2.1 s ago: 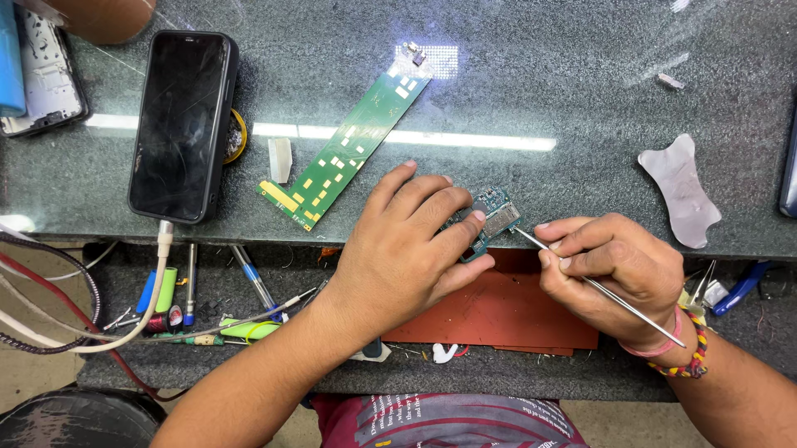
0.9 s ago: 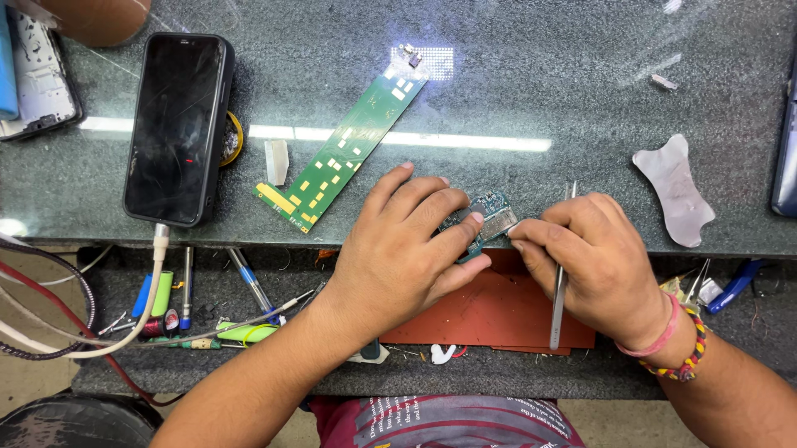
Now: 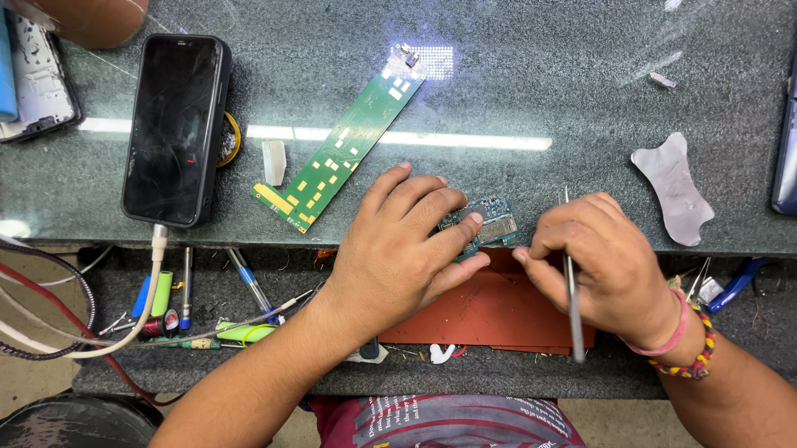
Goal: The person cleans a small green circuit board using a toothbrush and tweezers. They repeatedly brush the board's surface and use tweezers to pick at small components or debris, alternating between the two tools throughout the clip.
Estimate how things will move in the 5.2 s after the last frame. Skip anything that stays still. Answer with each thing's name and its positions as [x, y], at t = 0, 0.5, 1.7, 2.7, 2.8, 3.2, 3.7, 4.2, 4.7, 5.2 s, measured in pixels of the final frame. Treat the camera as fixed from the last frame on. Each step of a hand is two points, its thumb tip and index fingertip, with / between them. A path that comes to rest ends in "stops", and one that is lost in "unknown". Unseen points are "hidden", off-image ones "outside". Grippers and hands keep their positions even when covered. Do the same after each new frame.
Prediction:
small green circuit board: [479, 224] [480, 223] [465, 200] [464, 210] [464, 210] [471, 215] [468, 216] [471, 216] [466, 218] [472, 221]
metal tweezers: [572, 276] [604, 266] [512, 331] [519, 339] stops
white and yellow toothbrush: [564, 295] [564, 295] hidden [546, 332] [547, 321] [522, 303] [562, 303] [623, 231] [567, 246] [564, 243]
left hand: [481, 262]/[474, 220] [480, 262]/[473, 220] [487, 258]/[469, 203] [476, 258]/[467, 201] [474, 257]/[465, 203] [486, 269]/[464, 208] [476, 259]/[462, 207] [487, 276]/[462, 192] [488, 271]/[453, 162] [471, 258]/[459, 200]
right hand: [520, 257]/[542, 252] [564, 237]/[580, 242] [522, 329]/[545, 311] [590, 349]/[583, 341] [577, 332]/[578, 325] [554, 317]/[538, 294] [623, 322]/[583, 280] [662, 254]/[651, 222] [590, 274]/[581, 234] [598, 268]/[572, 231]

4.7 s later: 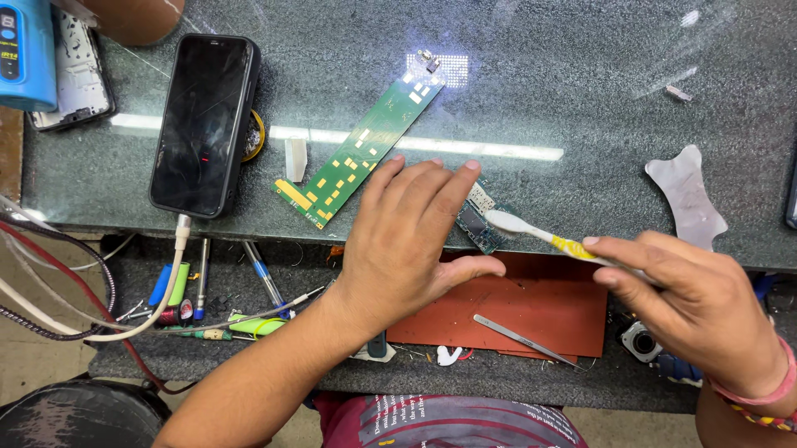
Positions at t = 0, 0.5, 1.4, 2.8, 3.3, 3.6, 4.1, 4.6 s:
small green circuit board: [481, 220] [487, 224] [559, 178] [505, 219] [508, 224] [506, 224] [504, 217] [504, 217]
metal tweezers: [527, 341] [527, 341] [527, 341] [527, 341] [527, 341] [527, 341] [517, 341] [559, 348]
white and yellow toothbrush: [580, 251] [576, 247] [655, 154] [581, 158] stops
left hand: [501, 274]/[470, 164] [484, 260]/[474, 203] [499, 273]/[497, 203] [507, 270]/[496, 242] [505, 275]/[496, 251] [501, 275]/[493, 251] [494, 265]/[487, 243] [485, 258]/[487, 240]
right hand: [602, 282]/[594, 241] [610, 277]/[585, 238] [670, 195]/[674, 175] [518, 261]/[524, 248] [518, 264]/[524, 250] [521, 267]/[536, 257] [518, 373]/[535, 345] [549, 372]/[551, 358]

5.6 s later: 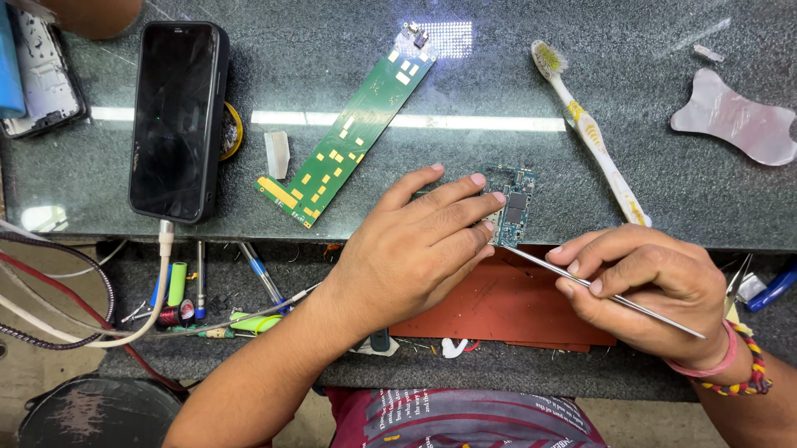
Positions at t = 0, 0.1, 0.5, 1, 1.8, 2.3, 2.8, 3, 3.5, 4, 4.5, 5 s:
metal tweezers: [600, 290] [597, 290] [594, 291] [546, 285] [588, 317] [528, 284] [520, 290] [545, 307] stops
white and yellow toothbrush: [593, 134] [593, 134] [593, 134] [593, 134] [593, 134] [593, 134] [593, 134] [593, 134] [642, 201] [645, 271] [635, 256] [624, 258]
left hand: [486, 251]/[488, 234] [484, 251]/[486, 234] [484, 254]/[483, 237] [483, 250]/[480, 237] [491, 255]/[489, 234] [491, 261]/[502, 239] [500, 254]/[507, 226] [511, 254]/[501, 224] [503, 257]/[507, 203] [482, 250]/[493, 214] [484, 257]/[484, 222] [492, 256]/[498, 198]
right hand: [569, 285]/[603, 294] [567, 286]/[599, 294] [561, 286]/[595, 291] [555, 295]/[571, 310] [552, 306]/[535, 300] [525, 301]/[511, 271] [532, 315]/[532, 299] [589, 260]/[610, 236] [653, 250]/[665, 214] [610, 288]/[619, 223] [622, 272]/[619, 208] [618, 281]/[613, 227]

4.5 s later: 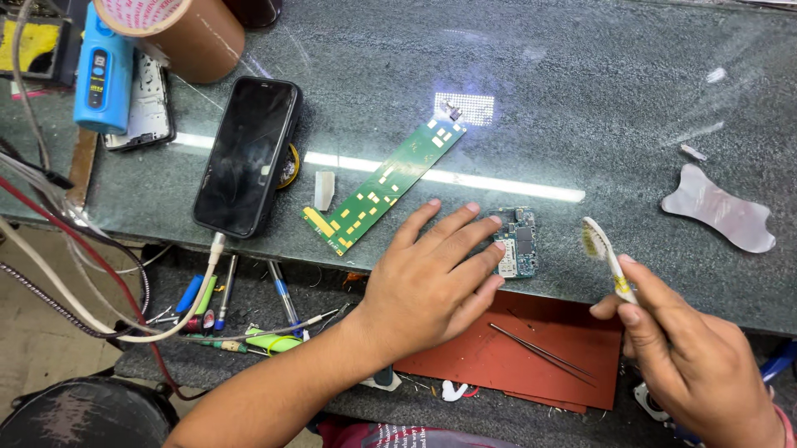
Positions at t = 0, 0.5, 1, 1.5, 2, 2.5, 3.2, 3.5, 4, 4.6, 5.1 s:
metal tweezers: [543, 355] [543, 355] [543, 355] [543, 355] [543, 355] [543, 355] [543, 355] [538, 343] [537, 346] [644, 349] [618, 346]
white and yellow toothbrush: [629, 299] [618, 295] [583, 308] [620, 294] [566, 287] [578, 307] [621, 230] [602, 244] stops
left hand: [496, 282]/[498, 250] [502, 281]/[512, 231] [500, 278]/[505, 240] [500, 275]/[499, 238] [496, 278]/[498, 250] [497, 277]/[499, 249] [501, 284]/[498, 251] [501, 288]/[499, 252] [504, 286]/[502, 252] [503, 290]/[516, 253] [507, 291]/[517, 254]
right hand: [617, 312]/[615, 255] [612, 317]/[608, 267] [584, 347]/[563, 300] [606, 304]/[620, 270] [571, 310]/[565, 275] [583, 334]/[566, 289] [622, 279]/[638, 260] [543, 371]/[549, 351] [567, 370]/[554, 345] [583, 331]/[608, 333] [556, 308]/[589, 322]

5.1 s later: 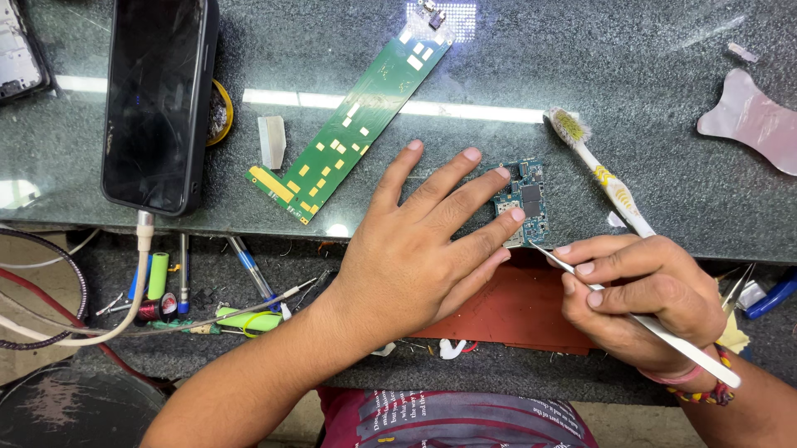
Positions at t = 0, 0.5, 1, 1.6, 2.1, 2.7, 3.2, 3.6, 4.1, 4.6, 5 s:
metal tweezers: [629, 311] [620, 312] [609, 308] [614, 309] [617, 311] [610, 307] [610, 307] [655, 331] [560, 282] [551, 278] [552, 291]
right hand: [560, 272]/[600, 290] [555, 278]/[589, 294] [568, 290]/[575, 277] [565, 287]/[590, 289] [557, 281]/[589, 293] [573, 292]/[564, 267] [563, 280]/[584, 286] [601, 298]/[605, 284] [536, 261]/[539, 252] [529, 257]/[532, 245] [533, 259]/[533, 251]

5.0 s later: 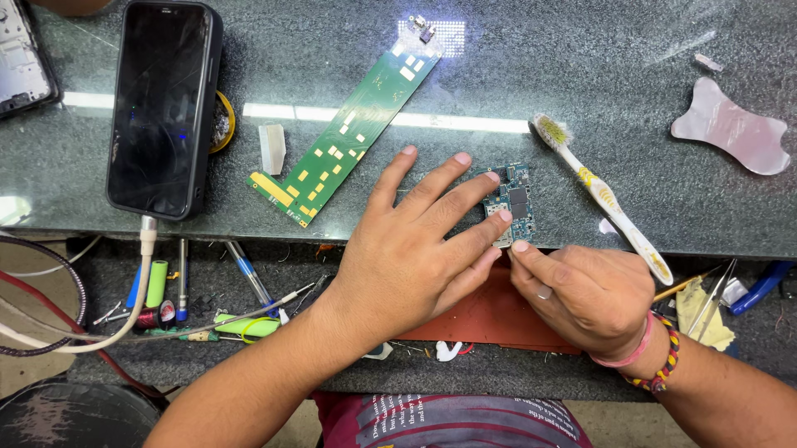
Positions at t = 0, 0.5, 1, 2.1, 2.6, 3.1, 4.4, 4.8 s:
metal tweezers: [540, 286] [561, 266] [546, 258] [518, 309] stops
white and yellow toothbrush: [604, 197] [604, 197] [604, 197] [604, 197] [586, 263] [585, 306] [591, 290] [595, 289]
right hand: [521, 256]/[521, 247] [524, 248]/[530, 236] [518, 245]/[529, 239] [536, 309]/[556, 298] [597, 288]/[593, 241] [575, 314]/[552, 253] [591, 317]/[571, 261] [597, 313]/[574, 259]

